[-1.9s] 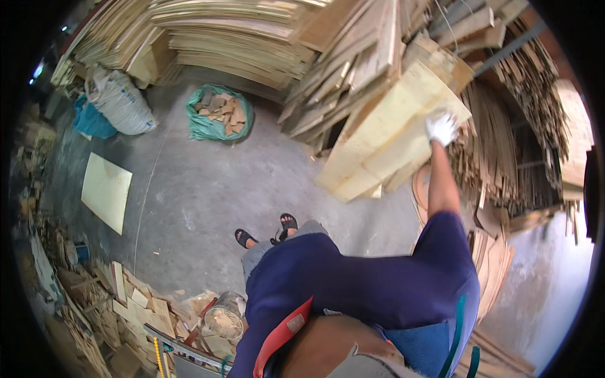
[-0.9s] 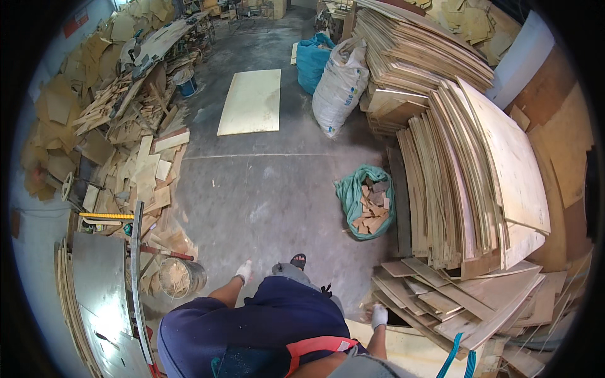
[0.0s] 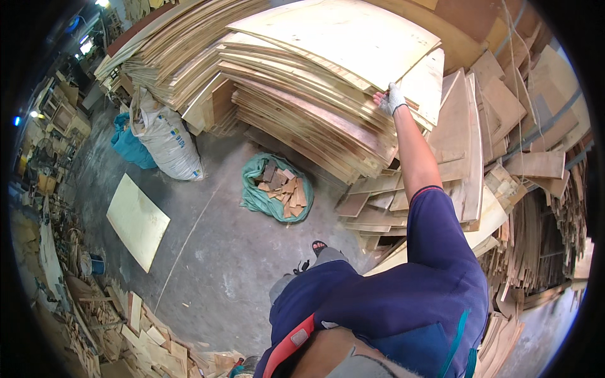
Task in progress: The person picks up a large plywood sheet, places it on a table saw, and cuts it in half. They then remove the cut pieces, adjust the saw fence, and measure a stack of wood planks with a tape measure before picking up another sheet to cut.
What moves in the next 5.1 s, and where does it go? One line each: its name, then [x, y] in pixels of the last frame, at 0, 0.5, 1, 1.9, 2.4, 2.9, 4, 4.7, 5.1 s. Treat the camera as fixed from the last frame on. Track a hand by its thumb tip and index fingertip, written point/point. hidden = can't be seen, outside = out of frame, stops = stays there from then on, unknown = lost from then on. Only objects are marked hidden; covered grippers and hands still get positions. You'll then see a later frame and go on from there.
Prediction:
large pale plywood sheet: [345, 36] [343, 36] [335, 94] [342, 129] [343, 126] [339, 139] [316, 133] [193, 241] [237, 363]
left hand: [256, 326]/[264, 326] [243, 321]/[249, 319] [223, 218]/[226, 215] [262, 228]/[269, 227] [279, 238]/[293, 238] [259, 241]/[240, 249] [199, 201]/[198, 210] outside/[258, 373] outside
right hand: [390, 82]/[382, 90] [376, 86]/[371, 92] [365, 208]/[361, 219] [425, 267]/[420, 271] [459, 179]/[467, 182] [455, 157]/[453, 171] [438, 141]/[439, 154] [275, 102]/[285, 101] [166, 225]/[178, 205]

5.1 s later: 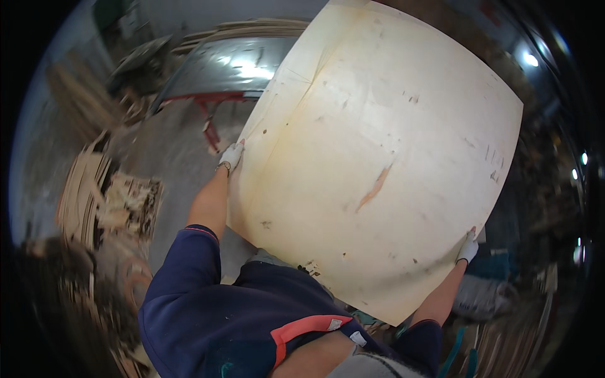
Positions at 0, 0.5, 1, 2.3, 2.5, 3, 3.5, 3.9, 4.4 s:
large pale plywood sheet: [373, 156] [306, 147] [274, 155] [255, 151] [254, 149] [242, 146] [235, 137] stops
left hand: [240, 140]/[239, 149] [182, 204]/[175, 211] [178, 219]/[173, 231] [207, 270]/[221, 253] [199, 268]/[213, 253] [183, 259]/[194, 248] [172, 245]/[184, 237] [167, 238]/[180, 227] [167, 236]/[180, 227]
right hand: [470, 227]/[463, 237] [415, 151]/[417, 164] [381, 128]/[391, 141] [389, 220]/[382, 234] [391, 221]/[387, 231] [371, 220]/[374, 232] [361, 214]/[366, 227] [352, 212]/[357, 225] [350, 213]/[355, 227]

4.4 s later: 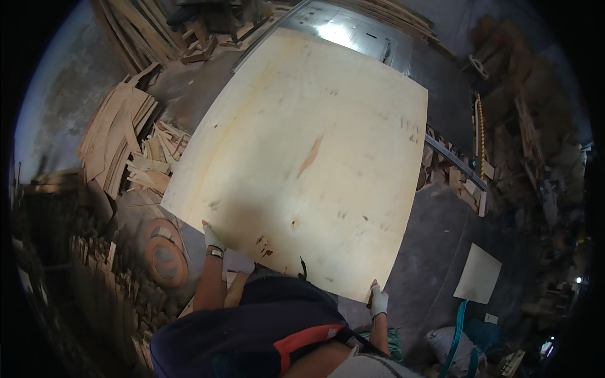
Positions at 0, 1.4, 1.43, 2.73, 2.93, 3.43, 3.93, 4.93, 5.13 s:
large pale plywood sheet: [304, 151] [323, 119] [323, 118] [337, 84] [339, 81] [345, 69] [353, 55] [349, 50] [348, 49]
left hand: [202, 219]/[219, 213] [215, 191]/[230, 188] [216, 189]/[231, 187] [277, 143]/[267, 130] [287, 138]/[279, 123] [297, 121]/[289, 107] [312, 106]/[307, 92] [323, 94]/[320, 82] [327, 91]/[322, 80]
right hand: [375, 279]/[373, 291] [384, 248]/[379, 262] [384, 247]/[379, 260] [395, 194]/[390, 206] [396, 190]/[392, 199] [403, 167]/[403, 179] [396, 137]/[412, 134] [397, 127]/[408, 123] [392, 127]/[406, 119]

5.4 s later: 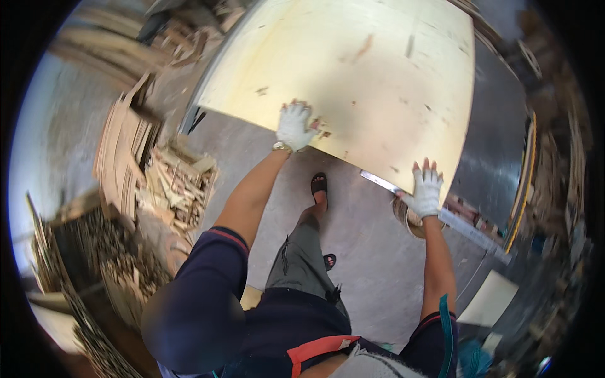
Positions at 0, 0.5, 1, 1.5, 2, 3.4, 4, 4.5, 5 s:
large pale plywood sheet: [354, 57] [369, 54] [369, 63] [374, 70] [375, 76] [351, 60] [355, 61] [359, 58] [355, 52]
narrow plywood strip: hidden hidden hidden hidden hidden [434, 125] [448, 119] [445, 120] [421, 199]
left hand: [316, 122]/[309, 106] [311, 113]/[310, 97] [310, 109]/[312, 91] [313, 105]/[313, 89] [315, 100]/[316, 84] [326, 93]/[326, 76] [333, 85]/[323, 77] [319, 88]/[316, 76] [318, 85]/[318, 82]
right hand: [401, 191]/[418, 163] [397, 182]/[415, 156] [396, 178]/[415, 155] [396, 176]/[415, 155] [397, 174]/[416, 154] [403, 173]/[424, 157] [431, 187]/[442, 211] [438, 189]/[433, 185] [381, 295]/[377, 291]

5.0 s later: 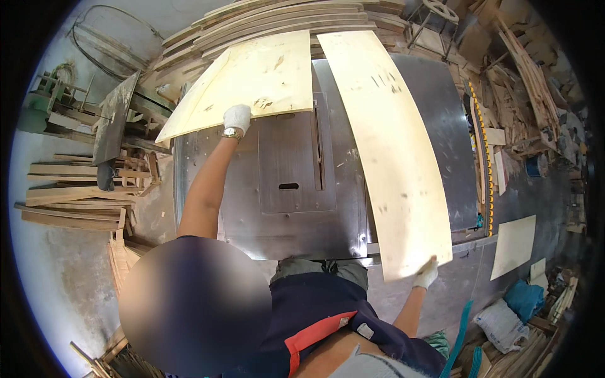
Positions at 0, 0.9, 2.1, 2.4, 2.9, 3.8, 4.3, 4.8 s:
large pale plywood sheet: [251, 77] [261, 75] [275, 92] [294, 112] [383, 95] [359, 270] [417, 252] [485, 301]
narrow plywood strip: [392, 146] [395, 159] stops
left hand: [243, 118]/[242, 117] [257, 102]/[256, 102] [183, 134]/[179, 145] [188, 171]/[187, 182] [304, 231]/[318, 237] [327, 277]/[341, 281] [403, 285]/[410, 285] [475, 308]/[475, 305]
right hand: [433, 256]/[428, 257] [268, 120]/[261, 137] [284, 127]/[282, 128] [293, 177]/[291, 174] [361, 288]/[375, 276] outside outside outside

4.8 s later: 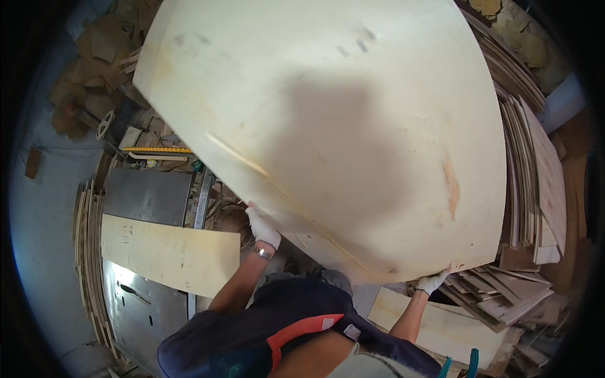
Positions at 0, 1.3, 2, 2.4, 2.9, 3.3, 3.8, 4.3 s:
large pale plywood sheet: [336, 132] [321, 73] stops
narrow plywood strip: [168, 255] [168, 255] [187, 246] [277, 247] [362, 342] outside outside outside
left hand: [247, 206]/[258, 197] [270, 328]/[274, 328] [228, 311]/[232, 305] [210, 266]/[221, 258] [251, 278]/[271, 278] [339, 344]/[344, 343] [361, 342]/[351, 350] [275, 262]/[272, 262]
right hand: [452, 268]/[446, 257] [266, 245]/[274, 251] [283, 221]/[284, 224] [402, 238]/[401, 244] outside unknown

